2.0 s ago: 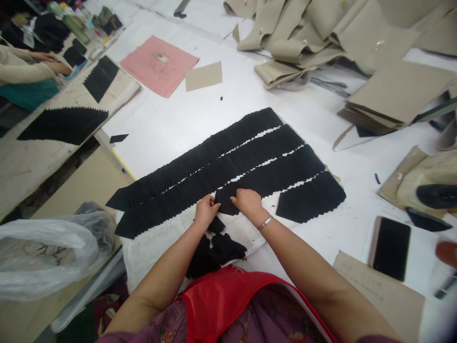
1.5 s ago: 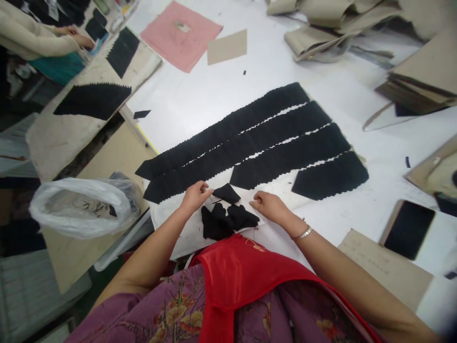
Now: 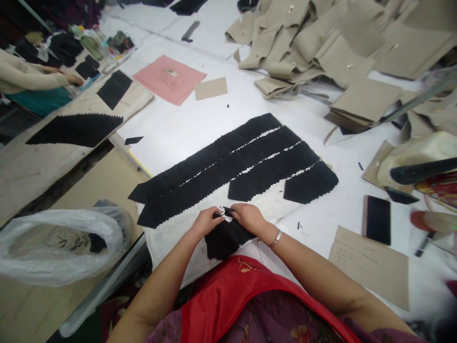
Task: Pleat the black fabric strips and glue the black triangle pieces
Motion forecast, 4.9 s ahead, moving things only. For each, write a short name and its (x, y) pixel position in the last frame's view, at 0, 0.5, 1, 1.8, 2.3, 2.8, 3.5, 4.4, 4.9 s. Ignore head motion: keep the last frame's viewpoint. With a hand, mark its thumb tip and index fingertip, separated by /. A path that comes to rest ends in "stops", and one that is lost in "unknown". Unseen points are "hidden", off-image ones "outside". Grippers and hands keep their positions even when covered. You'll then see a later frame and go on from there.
black fabric piece: (226, 212) (233, 202) (237, 190) (236, 189) (234, 189) (234, 189) hidden hidden hidden
black fabric piece: hidden hidden hidden hidden (219, 215) (229, 207) (231, 193) stops
left hand: (224, 219)/(221, 214) (231, 203)/(227, 210) (229, 189)/(229, 194) (228, 191)/(226, 193) (217, 207)/(212, 216) (232, 216)/(232, 208) (227, 193)/(225, 192) (228, 196)/(225, 191) (231, 222)/(231, 222)
right hand: (233, 212)/(234, 212) (238, 200)/(240, 201) (242, 196)/(246, 201) (240, 196)/(246, 198) (226, 220)/(226, 219) (232, 212)/(234, 213) (235, 201)/(238, 208) (237, 200)/(242, 204) (247, 228)/(248, 221)

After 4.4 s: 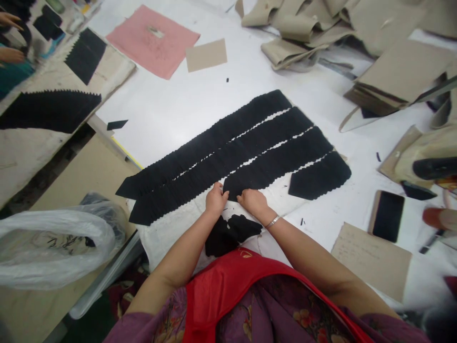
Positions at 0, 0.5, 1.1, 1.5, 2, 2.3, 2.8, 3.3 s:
black fabric piece: hidden (240, 224) (239, 221) (236, 218) (237, 208) (233, 205) (230, 192) (234, 194)
left hand: (227, 192)/(224, 187) (231, 223)/(231, 222) (239, 220)/(234, 221) (231, 210)/(225, 210) (234, 216)/(236, 214) (228, 199)/(227, 200) (224, 190)/(223, 195) (226, 193)/(223, 198)
right hand: (238, 197)/(243, 200) (248, 227)/(249, 220) (248, 226)/(246, 213) (238, 219)/(241, 219) (239, 206)/(239, 216) (233, 208)/(236, 212) (237, 197)/(241, 204) (238, 202)/(244, 202)

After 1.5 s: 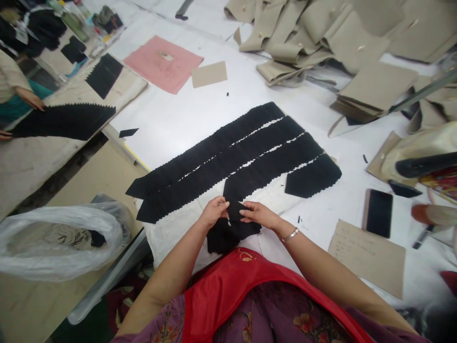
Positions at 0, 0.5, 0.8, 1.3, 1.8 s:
black fabric piece: (236, 212) (237, 202) (234, 201) (231, 190) (235, 193)
left hand: (232, 203)/(227, 205) (235, 208)/(237, 207) (229, 195)/(228, 197) (225, 188)/(224, 194) (227, 192)/(225, 196)
right hand: (239, 212)/(241, 213) (239, 200)/(239, 210) (234, 202)/(237, 206) (237, 195)/(241, 202) (238, 199)/(243, 200)

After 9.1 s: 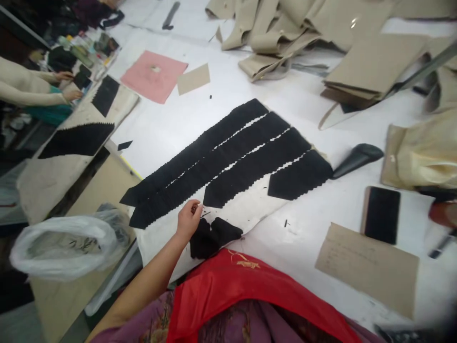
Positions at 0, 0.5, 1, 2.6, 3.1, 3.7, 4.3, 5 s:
yellow-handled glue brush: hidden hidden (398, 249) (351, 333) (318, 303) (313, 299) (332, 315) (337, 321)
stack of black triangle pieces: (227, 231) (227, 231) (227, 231) (288, 267) stops
left hand: (202, 204)/(201, 203) (207, 231)/(207, 227) (203, 235)/(204, 234) (267, 272)/(276, 268) (271, 285)/(282, 280) (269, 287)/(280, 279) (270, 286)/(281, 280) (279, 287)/(283, 281)

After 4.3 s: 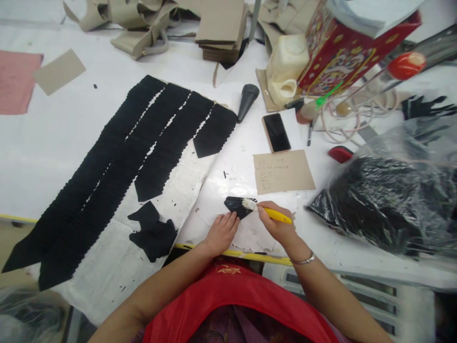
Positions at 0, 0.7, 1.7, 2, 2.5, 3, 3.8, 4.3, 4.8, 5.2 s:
yellow-handled glue brush: (269, 212) (275, 213) (289, 220) (284, 214) (281, 216) (248, 208) (266, 210) (269, 215) (293, 217) (269, 217)
black triangle piece: (239, 206) (239, 206) (239, 206) (238, 205) (236, 167) stops
black triangle piece: hidden hidden hidden hidden (241, 204) (241, 204) (241, 204) (241, 204) (242, 204) (235, 188)
left hand: (233, 230)/(239, 219) (239, 226)/(241, 220) (238, 221)/(241, 220) (235, 211)/(238, 212) (237, 185)/(237, 179) (239, 232)/(244, 222) (239, 230)/(245, 222) (241, 222)/(244, 218) (242, 216)/(244, 216) (226, 185)/(223, 189)
right hand: (259, 209)/(256, 207) (266, 211)/(262, 208) (282, 214)/(278, 211) (275, 212)/(275, 200) (273, 216)/(274, 203) (242, 204)/(239, 206) (259, 206)/(254, 207) (268, 211)/(263, 211) (282, 211)/(278, 206) (261, 218)/(261, 204)

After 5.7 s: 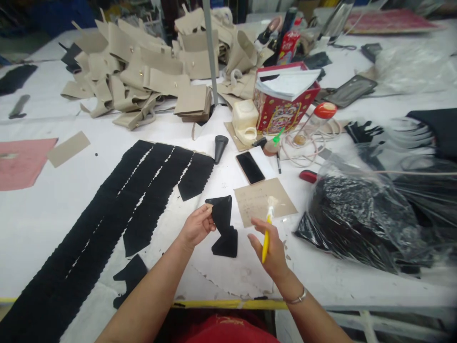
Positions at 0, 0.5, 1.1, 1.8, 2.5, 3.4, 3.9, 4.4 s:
yellow-handled glue brush: (268, 232) (255, 209) (271, 224) (267, 234) (229, 242) (237, 240) (252, 242) (227, 230)
stack of black triangle pieces: (226, 244) (226, 244) (226, 244) (226, 242) (217, 237) stops
black triangle piece: (221, 212) (229, 225) (220, 174) (220, 181) stops
black triangle piece: hidden hidden (224, 242) (224, 240) (217, 236) stops
left hand: (213, 210)/(213, 212) (219, 222)/(218, 225) (222, 188)/(222, 189) (227, 262)/(231, 253) (222, 264)/(226, 252) (221, 264)/(226, 252) (221, 258)/(227, 250) (220, 258)/(226, 251)
right hand: (251, 238)/(256, 223) (240, 211)/(246, 203) (260, 220)/(264, 214) (263, 228)/(255, 221) (222, 240)/(219, 238) (231, 238)/(229, 236) (244, 238)/(242, 236) (219, 231)/(217, 228)

